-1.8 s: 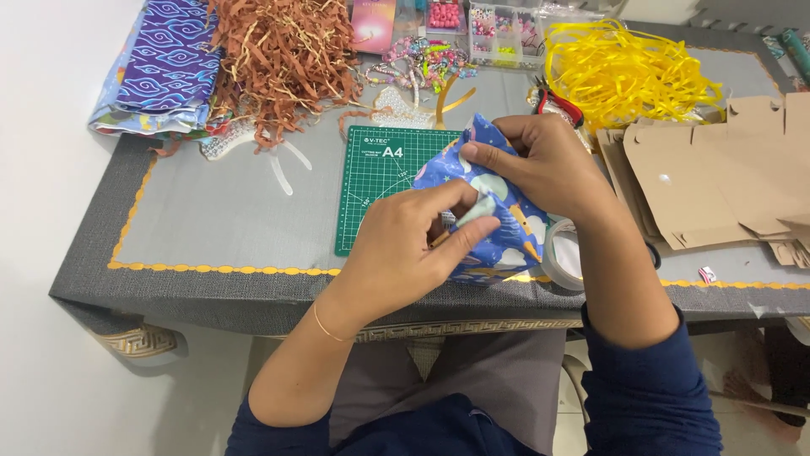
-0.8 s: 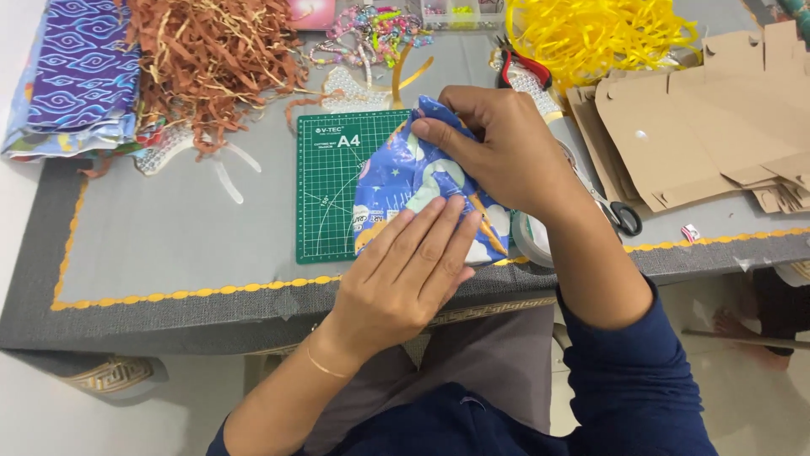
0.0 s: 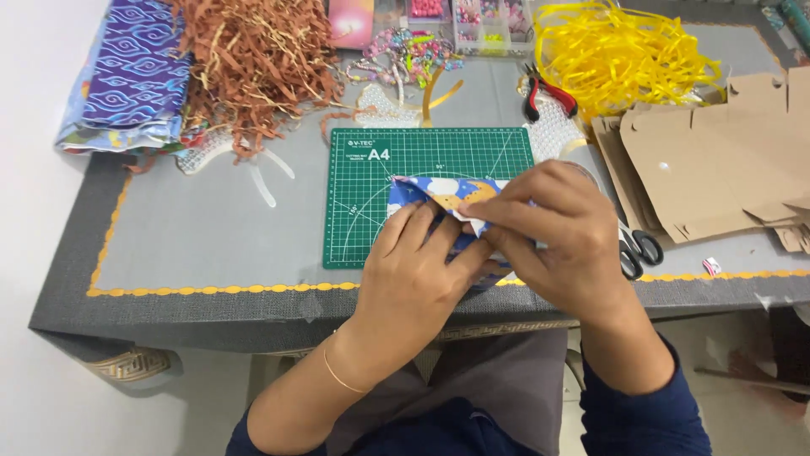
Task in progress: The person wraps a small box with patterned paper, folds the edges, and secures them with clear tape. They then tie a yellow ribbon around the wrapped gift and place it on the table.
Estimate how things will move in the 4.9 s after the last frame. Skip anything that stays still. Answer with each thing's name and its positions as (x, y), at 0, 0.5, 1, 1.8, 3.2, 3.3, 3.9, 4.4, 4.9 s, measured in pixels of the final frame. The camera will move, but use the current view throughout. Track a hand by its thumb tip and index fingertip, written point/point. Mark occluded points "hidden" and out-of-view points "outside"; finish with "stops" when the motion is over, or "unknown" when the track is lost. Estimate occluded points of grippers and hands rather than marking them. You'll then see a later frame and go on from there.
box wrapped in blue patterned paper: (453, 225) (461, 225) (465, 224) (433, 235) (425, 228) (426, 228) (423, 228) (422, 201) (422, 210)
clear tape roll: (577, 251) (577, 251) (577, 251) (577, 251) (577, 251) (577, 251) (577, 251) (575, 250) (550, 305)
left hand: (490, 245)/(485, 234) (479, 258)/(459, 214) (470, 258)/(427, 201) (432, 203)/(412, 172) (424, 312)/(418, 293) (440, 320)/(428, 293) (439, 302)/(435, 292) (423, 259)/(430, 251) (488, 339)/(483, 312)
right hand: (483, 209)/(467, 209) (468, 248)/(458, 249) (475, 255)/(460, 252) (501, 258)/(514, 267) (442, 291)/(445, 293) (442, 289)/(451, 292) (457, 277)/(462, 274) (544, 266)/(553, 262) (550, 352)/(556, 342)

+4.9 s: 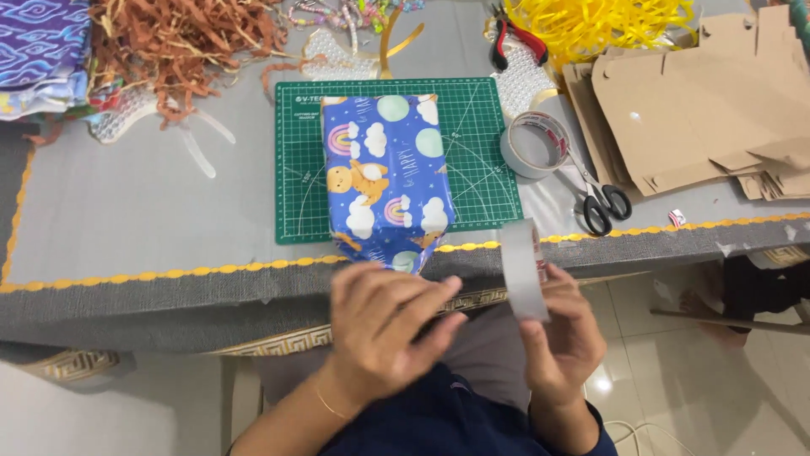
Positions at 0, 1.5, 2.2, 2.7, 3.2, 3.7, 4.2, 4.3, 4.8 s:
clear tape roll: (524, 270) (455, 329) (402, 349) (219, 282) (223, 300) (230, 302) (226, 295) (227, 296) (233, 258)
black-handled scissors: (595, 196) (595, 196) (595, 198) (573, 214) (336, 273) (325, 276) (322, 274) (322, 275) (347, 258)
left hand: (462, 313)/(455, 286) (445, 351)/(446, 342) (379, 333)/(390, 327) (169, 256)/(190, 255) (185, 280)/(213, 276) (203, 279)/(223, 277) (200, 293)/(207, 259) (214, 294)/(205, 245) (260, 274)/(199, 207)
right hand: (525, 319)/(531, 307) (463, 358)/(472, 356) (614, 223)/(617, 217) (566, 237)/(586, 202) (350, 318)/(336, 267) (338, 309)/(322, 270) (338, 308)/(319, 262) (339, 306)/(319, 260) (365, 296)/(349, 246)

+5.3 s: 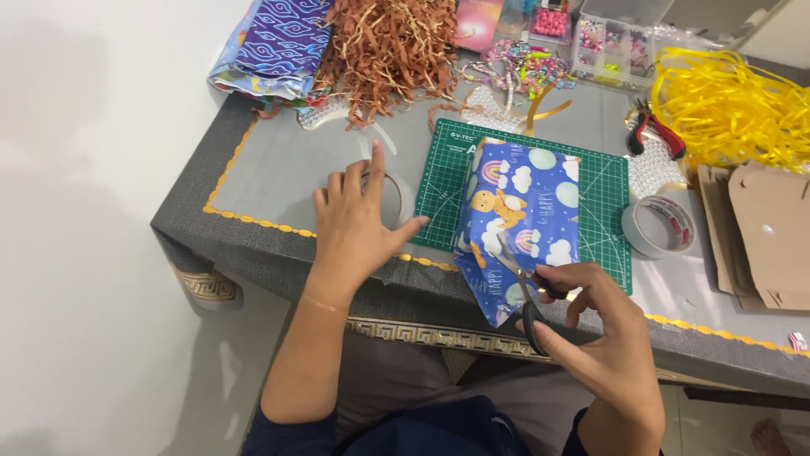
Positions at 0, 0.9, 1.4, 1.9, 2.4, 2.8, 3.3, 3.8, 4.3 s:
box wrapped in blue patterned paper: (523, 215) (523, 215) (523, 215) (523, 215) (523, 215) (523, 215) (525, 198) (524, 196) (521, 191)
black-handled scissors: (526, 284) (523, 327) (557, 318) (647, 288) (658, 296) stops
left hand: (426, 221)/(379, 141) (497, 291)/(497, 289) (478, 274)/(478, 278) (495, 281)/(493, 283) (515, 304)/(511, 301) (497, 264)/(479, 220) (485, 249)/(508, 238) (500, 254)/(511, 243) (511, 245)/(505, 242)
right hand: (533, 317)/(543, 271) (530, 359)/(537, 316) (554, 344)/(566, 303) (658, 309)/(652, 299) (527, 319)/(540, 301) (533, 311)/(539, 307) (518, 291)/(547, 283) (519, 256)/(551, 259) (530, 261)/(533, 261)

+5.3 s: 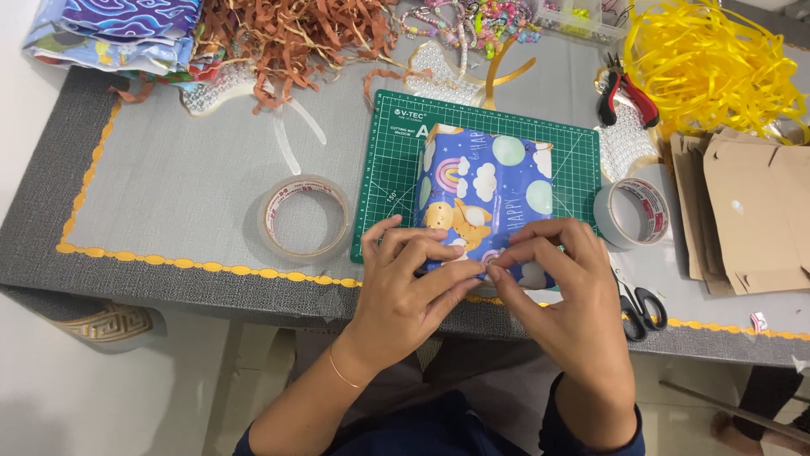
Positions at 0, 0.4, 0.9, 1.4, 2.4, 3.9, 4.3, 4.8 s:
box wrapped in blue patterned paper: (486, 209) (484, 209) (484, 209) (487, 208) (485, 206) (476, 160) stops
clear tape roll: (305, 218) (305, 218) (305, 218) (305, 218) (305, 218) (305, 218) (272, 196) (253, 172)
clear tape roll: (632, 213) (632, 213) (632, 213) (632, 213) (632, 213) (648, 204) (676, 174) (676, 174)
left hand: (475, 278)/(478, 268) (475, 280)/(475, 261) (469, 277)/(482, 266) (477, 283)/(490, 268) (453, 264)/(423, 198) (465, 251)/(394, 107) (324, 206)/(310, 163) (298, 169)/(285, 138)
right hand: (493, 267)/(501, 261) (491, 268)/(497, 260) (490, 251)/(509, 230) (505, 287)/(496, 277) (503, 275)/(560, 210) (633, 238)/(646, 222) (699, 173)/(727, 147) (808, 25)/(786, 32)

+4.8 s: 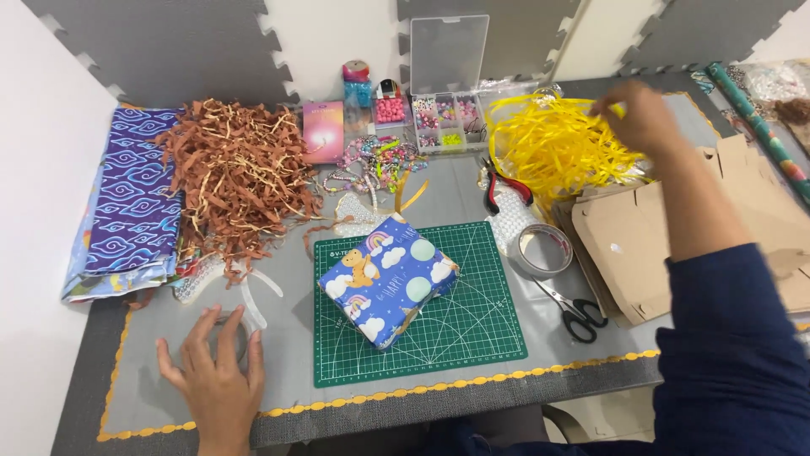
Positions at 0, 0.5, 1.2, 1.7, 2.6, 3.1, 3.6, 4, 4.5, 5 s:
box wrapped in blue patterned paper: (387, 279) (387, 279) (387, 279) (387, 279) (387, 279) (387, 279) (387, 279) (388, 279) (421, 159) (410, 179)
yellow ribbon strand: (605, 111) (514, 38) (358, 242) (382, 299) (379, 285) (381, 276) (382, 275) (385, 273) (414, 137) (407, 160)
left hand: (255, 333)/(242, 314) (356, 267)/(346, 202) (170, 313)/(183, 319) (325, 312)/(331, 305) (328, 319)/(335, 325) (326, 317)/(336, 324) (330, 318)/(339, 324) (341, 321)/(347, 321) (350, 181)/(357, 186) (354, 205)/(357, 208)
right hand: (604, 109)/(594, 115) (584, 23)/(544, 40) (647, 125)/(647, 132) (460, 239)/(446, 225) (421, 254)/(424, 263) (430, 234)/(434, 245) (424, 237)/(427, 247) (429, 245)/(421, 247) (473, 154)/(460, 151) (467, 177)/(460, 174)

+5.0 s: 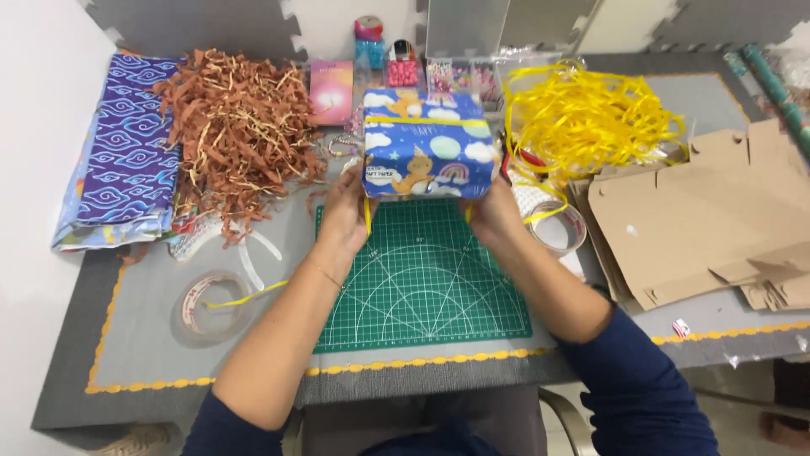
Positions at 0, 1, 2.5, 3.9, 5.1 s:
box wrapped in blue patterned paper: (427, 143) (412, 147) (425, 145) (406, 163) (413, 275)
yellow ribbon strand: (425, 122) (407, 192) (413, 196) (412, 207) (405, 246)
left hand: (365, 167)/(368, 170) (403, 184)/(408, 188) (416, 197)/(420, 199) (390, 227)/(378, 225) (393, 207)/(410, 203)
right hand: (487, 145)/(480, 141) (440, 187)/(443, 194) (417, 220)/(415, 198) (433, 202)/(431, 197) (419, 244)/(416, 242)

